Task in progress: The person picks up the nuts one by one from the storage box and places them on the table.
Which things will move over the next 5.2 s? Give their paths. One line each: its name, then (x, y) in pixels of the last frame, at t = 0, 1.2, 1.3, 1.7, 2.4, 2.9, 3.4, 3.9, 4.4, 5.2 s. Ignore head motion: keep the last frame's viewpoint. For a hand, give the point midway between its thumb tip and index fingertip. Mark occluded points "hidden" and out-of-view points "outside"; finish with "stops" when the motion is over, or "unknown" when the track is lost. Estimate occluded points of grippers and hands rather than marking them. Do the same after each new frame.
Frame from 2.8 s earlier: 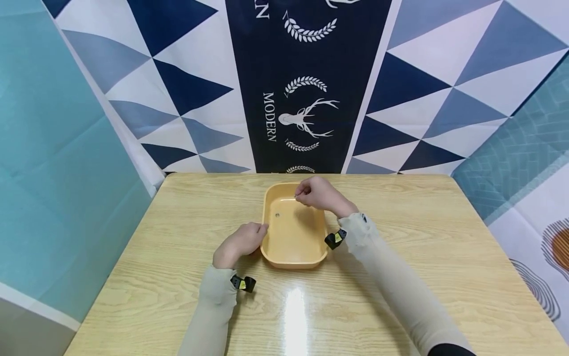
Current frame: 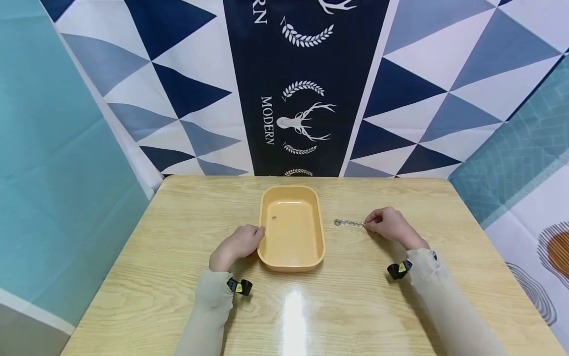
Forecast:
right hand: (375, 225) (375, 226) (375, 226) (375, 226) (376, 220) (371, 203) (358, 187) (337, 176) (316, 180) (298, 191)

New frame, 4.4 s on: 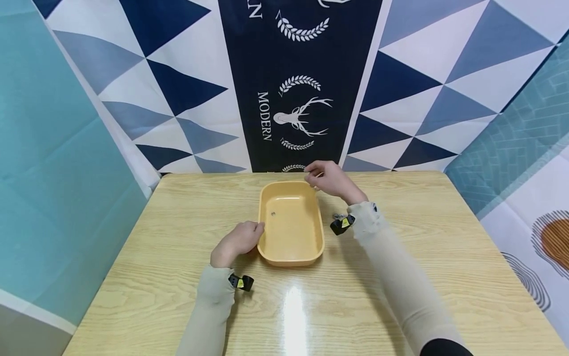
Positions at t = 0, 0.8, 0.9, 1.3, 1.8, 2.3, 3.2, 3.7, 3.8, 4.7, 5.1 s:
small metal nut: (273, 214) (273, 214) (273, 214) (273, 214) (273, 214) (273, 214) (273, 213) (275, 215) (276, 214) (298, 198) (314, 195)
right hand: (314, 175) (296, 186) (293, 189) (287, 197) (284, 207) (283, 212) (282, 215) (285, 216) (288, 216) (311, 199) (326, 196)

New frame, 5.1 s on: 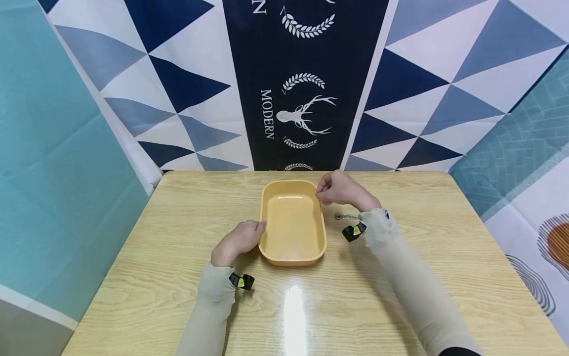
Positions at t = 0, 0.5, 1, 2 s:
small metal nut: (317, 195) (338, 199) (354, 208) (371, 219)
right hand: (329, 196) (350, 200) (366, 209) (381, 220)

